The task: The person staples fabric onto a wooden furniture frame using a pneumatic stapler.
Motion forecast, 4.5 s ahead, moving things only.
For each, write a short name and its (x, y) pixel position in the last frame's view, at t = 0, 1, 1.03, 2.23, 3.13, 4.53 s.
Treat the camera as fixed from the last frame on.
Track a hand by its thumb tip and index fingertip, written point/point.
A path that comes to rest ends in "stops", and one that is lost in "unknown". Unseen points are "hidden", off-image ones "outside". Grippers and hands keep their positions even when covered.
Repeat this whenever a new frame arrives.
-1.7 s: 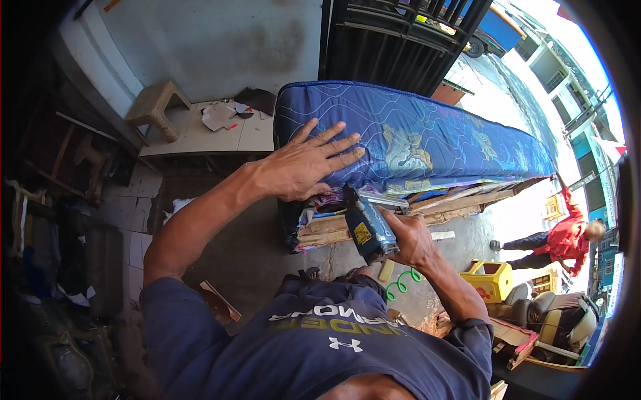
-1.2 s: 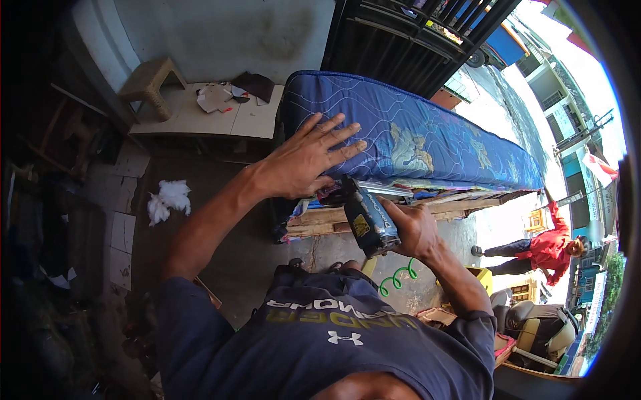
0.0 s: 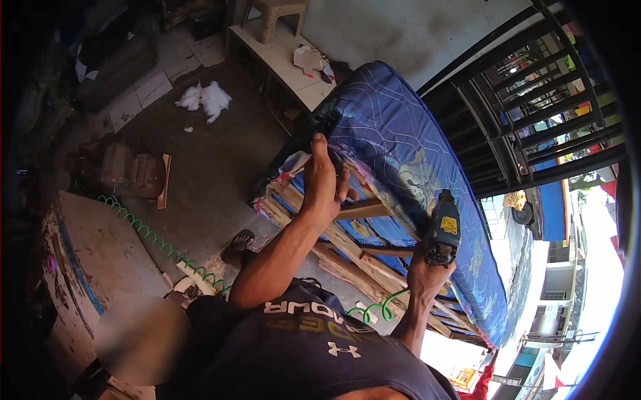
blue pneumatic stapler: (443, 230) (446, 230) (444, 231) (425, 217) (348, 170) (334, 164)
wooden bed frame with blue floral fabric: (401, 215) (415, 212) (415, 213) (403, 207) (365, 186) (350, 180)
green coiled air hose: (175, 255) (161, 249) (159, 250) (136, 234) (127, 210) (340, 300)
left hand: (319, 136)/(331, 152) (345, 153)/(325, 142) (352, 162)/(324, 138) (333, 137)/(322, 132) (339, 144)/(334, 138) (344, 144)/(338, 136)
right hand: (421, 238)/(428, 233) (424, 241)/(426, 235) (423, 241)/(426, 235) (410, 237)/(418, 218) (375, 169)/(385, 160) (366, 170)/(377, 161)

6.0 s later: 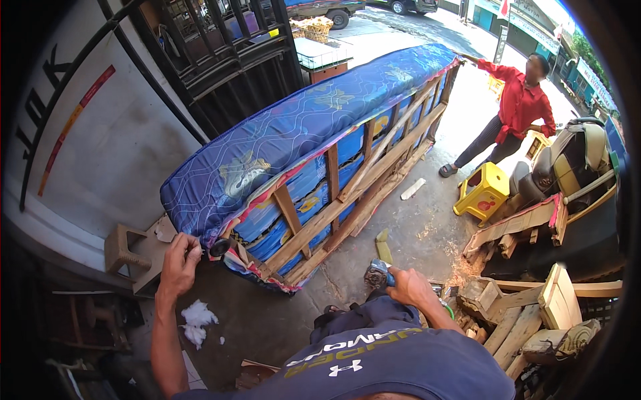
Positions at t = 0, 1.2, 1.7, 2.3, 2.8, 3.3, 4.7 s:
blue pneumatic stapler: (379, 275) (487, 160) (498, 99) (480, 63) (459, 52) (445, 87) hidden
wooden bed frame with blue floral fabric: (325, 155) (325, 155) (325, 155) (325, 155) (325, 155) (325, 155) (429, 61)
green coiled air hose: (448, 310) hidden (502, 116) (495, 77) (476, 70) (477, 114) (461, 110)
left hand: (198, 254)/(199, 250) (350, 71)/(336, 74) (424, 59)/(414, 56) (467, 72)/(463, 69) (459, 64)/(457, 66) (460, 62)/(459, 70) (460, 69)/(461, 76)
right hand: (391, 288)/(392, 272) (483, 161)/(484, 169) (494, 99)/(496, 102) (480, 65)/(480, 66) (459, 54)/(460, 56) (450, 85)/(446, 87) (439, 80)/(436, 84)

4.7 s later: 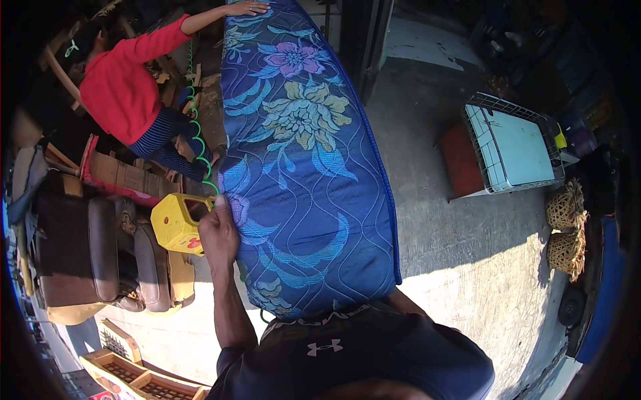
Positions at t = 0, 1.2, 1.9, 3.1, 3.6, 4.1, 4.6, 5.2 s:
blue pneumatic stapler: hidden hidden hidden hidden hidden (324, 306) (523, 222) (245, 207)
wooden bed frame with blue floral fabric: (301, 130) (264, 154) (290, 137) (241, 142) (255, 143) (328, 116) (345, 115) (358, 127)
green coiled air hose: (198, 145) hidden (224, 141) hidden hidden (204, 187) (234, 211) (192, 236)
left hand: (220, 196)/(228, 222) (196, 211)/(221, 193) (236, 199)/(260, 199) (220, 198)/(241, 203) (230, 198)/(252, 199) (249, 187)/(275, 192) (264, 186)/(285, 209) (293, 189)/(300, 185)
right hand: (343, 293)/(343, 284) (393, 204)/(378, 177) (298, 207)/(309, 159) (346, 277)/(345, 275) (343, 295)/(347, 281) (324, 317)/(329, 300) (525, 224)/(525, 233) (243, 225)/(253, 206)

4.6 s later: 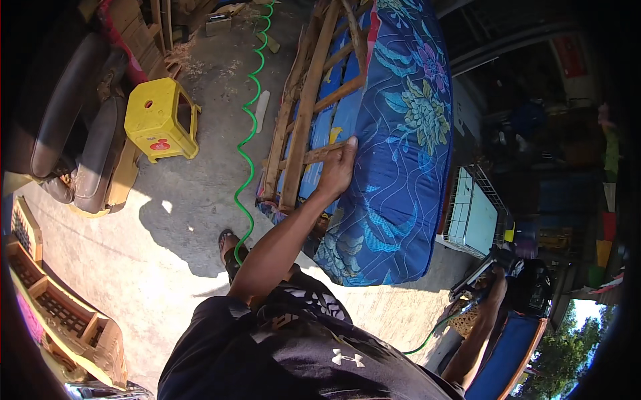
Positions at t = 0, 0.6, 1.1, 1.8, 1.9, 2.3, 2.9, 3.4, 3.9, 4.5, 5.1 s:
blue pneumatic stapler: (496, 265) (363, 152) (345, 176) (349, 206) (383, 202) (334, 229) (323, 218) (321, 251) (333, 304) (313, 318) (307, 286)
wooden bed frame with blue floral fabric: (371, 110) (328, 108) (336, 104) (342, 106) (338, 103) (354, 113) (349, 104) (354, 101) (363, 124) (370, 143) (362, 132)
green coiled air hose: (248, 135) (201, 138) (190, 121) (181, 92) (163, 82) (173, 70) (162, 73) (163, 66) (171, 57) (160, 90) (158, 70)
left hand: (352, 138)/(348, 168) (376, 158)/(380, 158) (375, 157)/(383, 174) (359, 175)/(358, 193) (363, 203)/(359, 210) (346, 222)/(358, 225) (346, 218)/(357, 220) (346, 223)/(346, 230) (343, 261)/(346, 243) (324, 249)/(328, 234) (327, 267)/(329, 245)
right hand: (498, 266)/(494, 272) (378, 173)/(391, 162) (357, 197)/(371, 184) (367, 229)/(381, 214) (389, 236)/(404, 223) (357, 273)/(365, 239) (346, 256)/(352, 227) (345, 287)/(350, 261) (336, 338)/(357, 317) (319, 351)/(336, 330) (317, 325)/(330, 298)

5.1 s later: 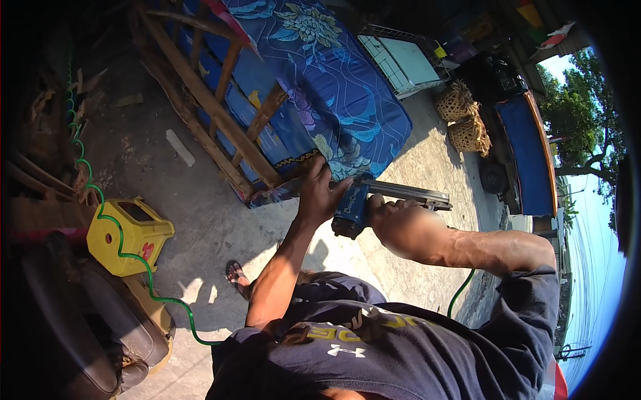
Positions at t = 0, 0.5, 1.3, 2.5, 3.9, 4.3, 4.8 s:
blue pneumatic stapler: (355, 205) (361, 199) (362, 194) (343, 181) (354, 235) (359, 249) (380, 234)
wooden bed frame with blue floral fabric: (280, 75) (273, 76) (276, 77) (280, 78) (271, 62) (293, 42) (323, 63)
green coiled air hose: (98, 195) (105, 208) (108, 201) (101, 190) (83, 169) (120, 108) (252, 95)
left hand: (352, 181)/(337, 168) (348, 165)/(343, 157) (351, 154)/(341, 152) (344, 154)/(340, 154) (328, 145)/(310, 132) (303, 151)/(300, 149) (288, 89)/(278, 84)
right hand: (387, 222)/(377, 196) (401, 207)/(386, 184) (407, 203)/(387, 179) (387, 188)/(384, 179) (379, 251)/(376, 232) (373, 266)/(374, 258) (387, 252)/(386, 249)

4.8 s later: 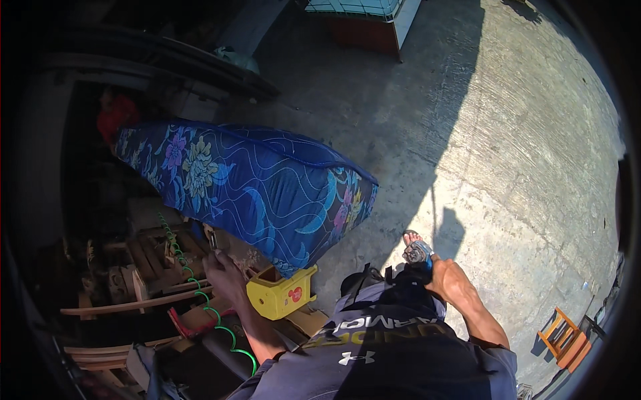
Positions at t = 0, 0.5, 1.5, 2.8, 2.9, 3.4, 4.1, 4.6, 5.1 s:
blue pneumatic stapler: (419, 255) (410, 241) (242, 211) (191, 207) (193, 207) (194, 218) (202, 227) (206, 180) (202, 160)
wooden bed frame with blue floral fabric: (230, 180) (220, 183) (197, 156) (212, 176) (211, 177) (213, 171) (210, 164) (197, 170) (198, 155)
green coiled air hose: (200, 290) (208, 280) (159, 270) (193, 271) (193, 269) (184, 273) (160, 276) (173, 282) (149, 254)
left hand: (217, 252)/(215, 249) (295, 169)/(280, 144) (156, 188)/(167, 178) (183, 184)/(196, 188) (183, 184)/(194, 188) (187, 183)/(201, 181) (202, 194)/(205, 197) (197, 193)/(206, 197) (149, 179)/(158, 170)
right hand: (427, 278)/(436, 266) (417, 262)/(423, 252) (251, 237)/(252, 200) (185, 212)/(183, 200) (188, 211)/(184, 199) (191, 223)/(185, 211) (207, 246)/(203, 223) (212, 198)/(212, 173) (210, 184)/(204, 153)

